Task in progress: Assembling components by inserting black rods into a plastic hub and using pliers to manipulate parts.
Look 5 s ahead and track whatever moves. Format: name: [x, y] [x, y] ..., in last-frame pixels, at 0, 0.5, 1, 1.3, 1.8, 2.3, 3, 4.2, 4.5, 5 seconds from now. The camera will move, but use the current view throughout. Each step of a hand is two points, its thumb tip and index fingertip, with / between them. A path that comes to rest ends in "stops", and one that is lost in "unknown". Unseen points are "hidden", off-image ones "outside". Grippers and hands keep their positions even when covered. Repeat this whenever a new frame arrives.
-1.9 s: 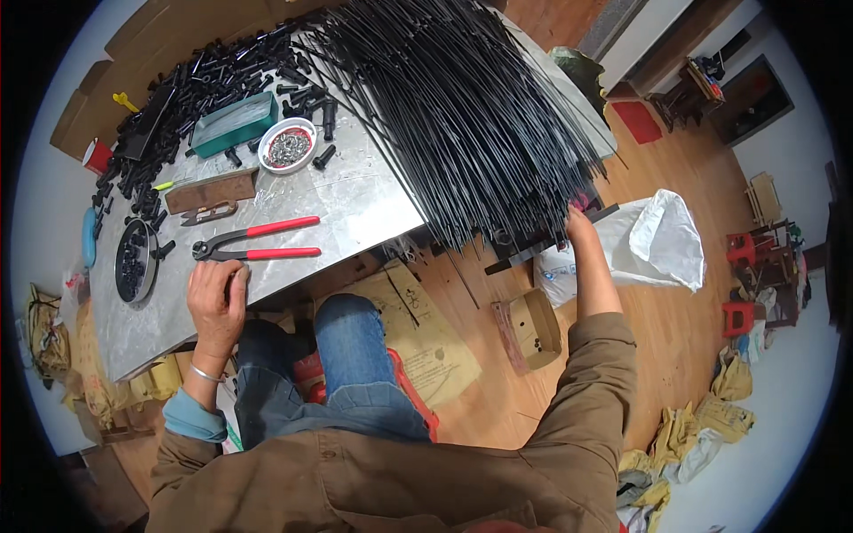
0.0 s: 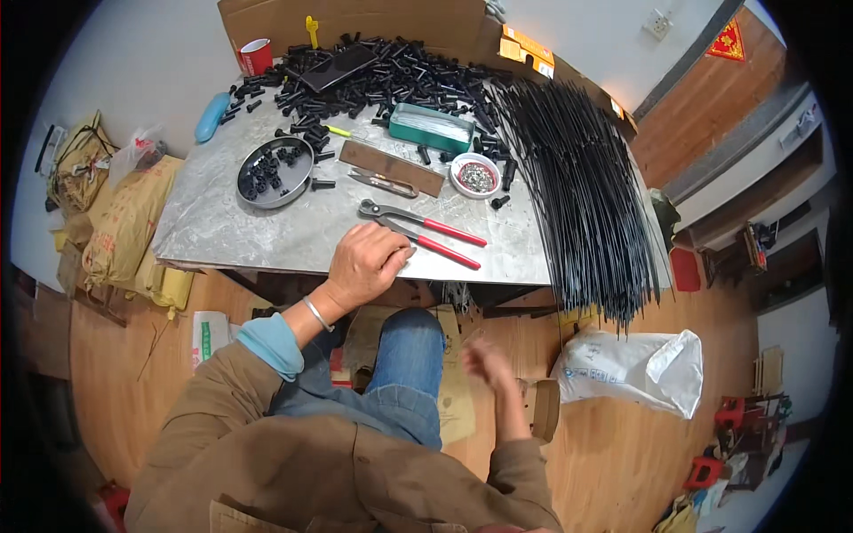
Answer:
bundle of black umbrella ribs: hidden hidden hidden hidden hidden hidden [621, 166] [296, 42] [317, 109] [348, 130]
right hand: [478, 338]/[467, 345] [495, 190]/[518, 172] [565, 171]/[580, 168] [573, 184]/[591, 184] [578, 177]/[596, 174] [601, 162]/[613, 171] [609, 159]/[621, 164] [300, 122]/[296, 142] [304, 190]/[304, 209] [352, 261]/[343, 249]

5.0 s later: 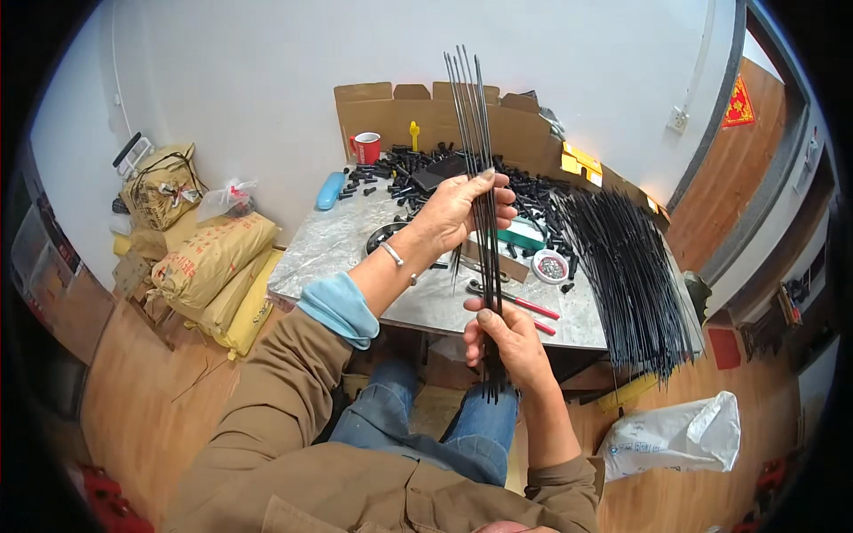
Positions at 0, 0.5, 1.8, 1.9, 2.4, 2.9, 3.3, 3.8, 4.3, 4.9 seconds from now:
bundle of black umbrella ribs: [485, 227] [502, 224] [489, 208] [486, 208] [479, 235] [470, 290] [476, 305] [477, 292] [482, 271] [480, 282]
red-handled pliers: [517, 306] [517, 306] [517, 306] [510, 299] [545, 305] stops
left hand: [487, 166]/[503, 181] [504, 183]/[517, 187] [499, 186]/[504, 180] [498, 189]/[506, 186] [498, 214]/[510, 217] [480, 302]/[492, 305] [482, 332]/[490, 334] [503, 268]/[512, 265] [510, 266]/[516, 267] [509, 262]/[518, 263]
right hand: [483, 310]/[470, 305] [519, 310]/[506, 306] [534, 299]/[537, 295] [520, 308]/[527, 291] [530, 285]/[545, 246] [507, 257]/[503, 221] [504, 230]/[491, 224] [484, 291]/[475, 284] [516, 230]/[518, 228] [536, 234]/[530, 223]

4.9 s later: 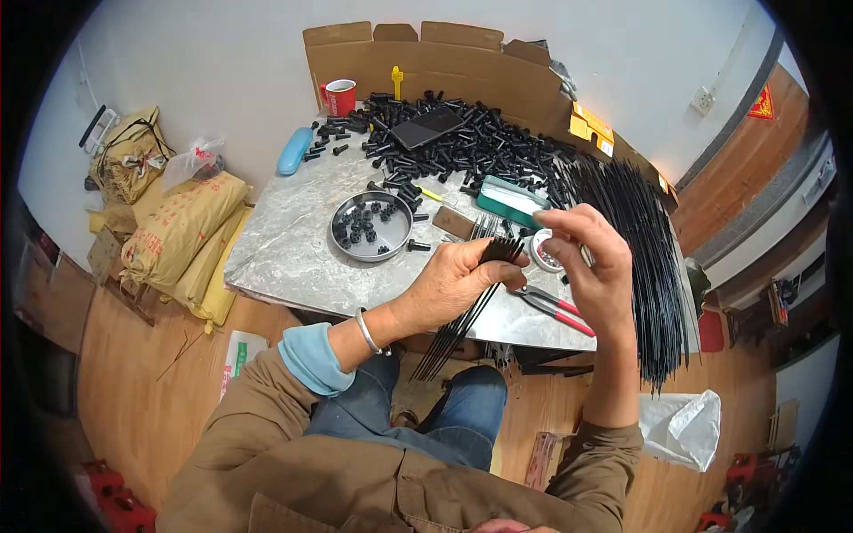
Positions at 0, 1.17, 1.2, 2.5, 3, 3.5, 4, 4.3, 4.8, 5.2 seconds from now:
bundle of black umbrella ribs: [473, 290] [483, 293] [482, 293] [484, 295] [483, 297] [484, 303] [479, 309] [490, 308] stops
thin silver wire: [536, 232] [541, 262] [541, 262] [536, 258] [520, 255] [526, 256] [501, 249] [566, 242] [564, 223] [565, 223]
left hand: [513, 269]/[524, 267] [522, 274]/[530, 271] [522, 274]/[529, 271] [521, 277]/[533, 276] [516, 294]/[523, 286] [522, 299]/[528, 291] [475, 344]/[490, 292] [478, 346]/[492, 282] [482, 343]/[494, 288] unknown
right hand: [554, 239]/[547, 223] [566, 278]/[563, 264] [568, 277]/[565, 264] [559, 271]/[560, 262] [538, 270]/[542, 261] [523, 265]/[536, 251] [513, 241]/[515, 237] [554, 198]/[550, 198] [519, 192]/[521, 198] [512, 216]/[516, 213]

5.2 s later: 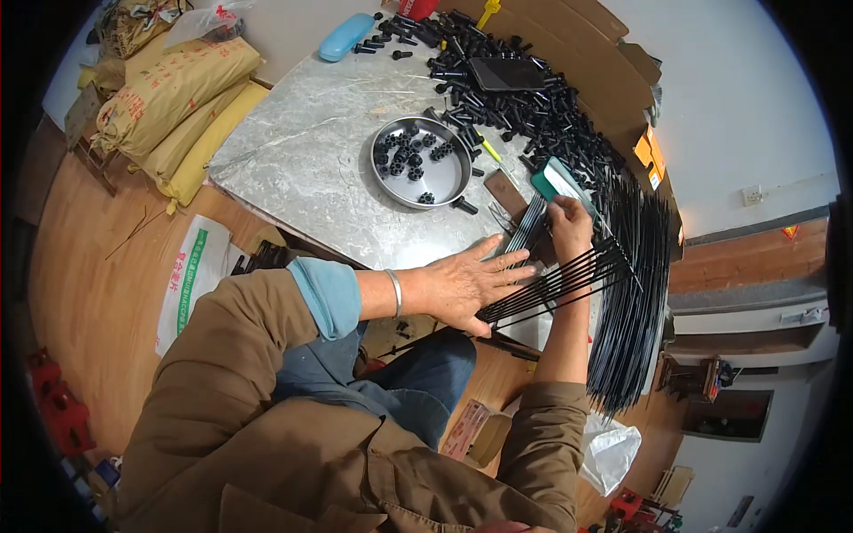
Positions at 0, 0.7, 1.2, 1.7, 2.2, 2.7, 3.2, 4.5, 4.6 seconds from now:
bundle of black umbrella ribs: [514, 302] [514, 307] [513, 309] [508, 308] [508, 305] [508, 306] [503, 295] [480, 297] [481, 296]
thin silver wire: [617, 250] [620, 252] [617, 262] [616, 256] [608, 253] [611, 244] [612, 223] [524, 289] [522, 289]
right hand: [554, 205]/[556, 202] [553, 207]/[558, 202] [571, 209]/[567, 207] [537, 236]/[533, 247] [536, 231]/[531, 242] [550, 210]/[557, 212] [533, 210]/[536, 205] [547, 225]/[547, 217] [545, 225]/[544, 217]

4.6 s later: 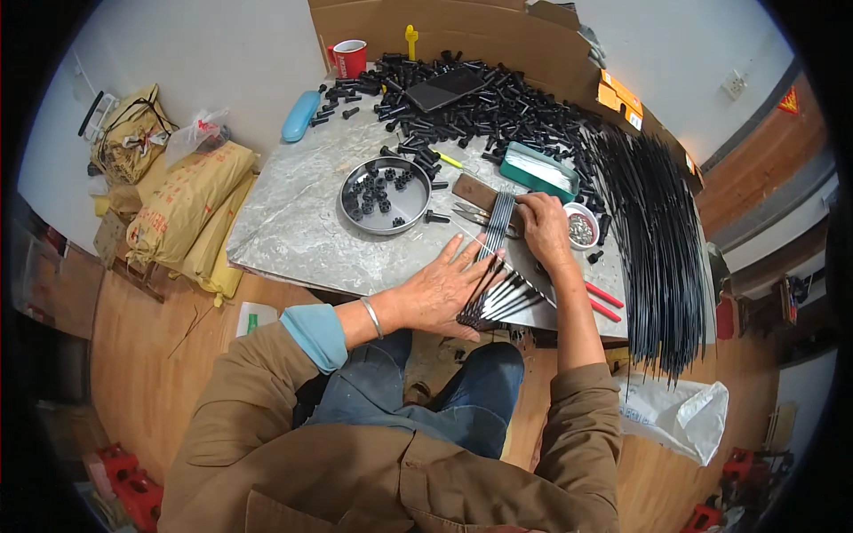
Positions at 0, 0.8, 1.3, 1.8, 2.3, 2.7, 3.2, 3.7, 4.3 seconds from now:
bundle of black umbrella ribs: [482, 293] [473, 305] stops
thin silver wire: [520, 274] [500, 307] [517, 289] [489, 299] [467, 306] [477, 300] [503, 295] [510, 301] [525, 294]
thin silver wire: hidden hidden [553, 157] [511, 208] [508, 204] [506, 201] [506, 201] [502, 200] [499, 199]
right hand: [528, 207]/[525, 200] [541, 175]/[543, 172] [557, 168]/[558, 164] [527, 210]/[526, 205] [522, 206]/[523, 201] [516, 203]/[523, 201] [520, 205]/[519, 201] [516, 201]/[513, 198] [524, 188]/[526, 185]

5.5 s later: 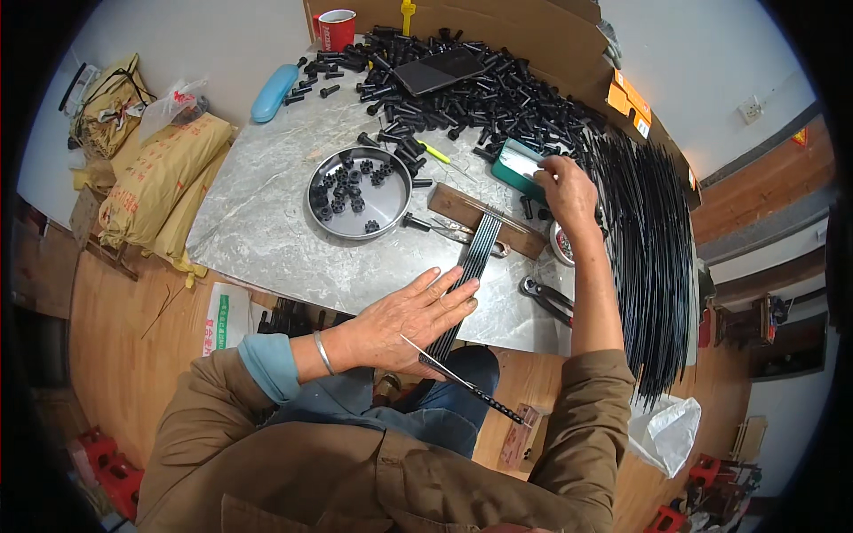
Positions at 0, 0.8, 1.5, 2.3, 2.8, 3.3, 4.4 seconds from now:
bundle of black umbrella ribs: [450, 330] [454, 324] [451, 332] [450, 333] [451, 333] [451, 333] [377, 334]
thin silver wire: [462, 381] [481, 393] [475, 402] [477, 403] [479, 403] [484, 403] hidden
thin silver wire: hidden hidden [521, 226] [519, 225] [513, 221] [506, 216] hidden
left hand: [425, 366]/[474, 301] [443, 381]/[473, 303] [425, 377]/[476, 303] [423, 376]/[476, 303] [437, 379]/[473, 303] [428, 375]/[477, 303] [352, 337]/[348, 333]
right hand: [544, 172]/[547, 169] [539, 175]/[545, 174] [544, 233]/[537, 227] [545, 236]/[538, 228] unknown

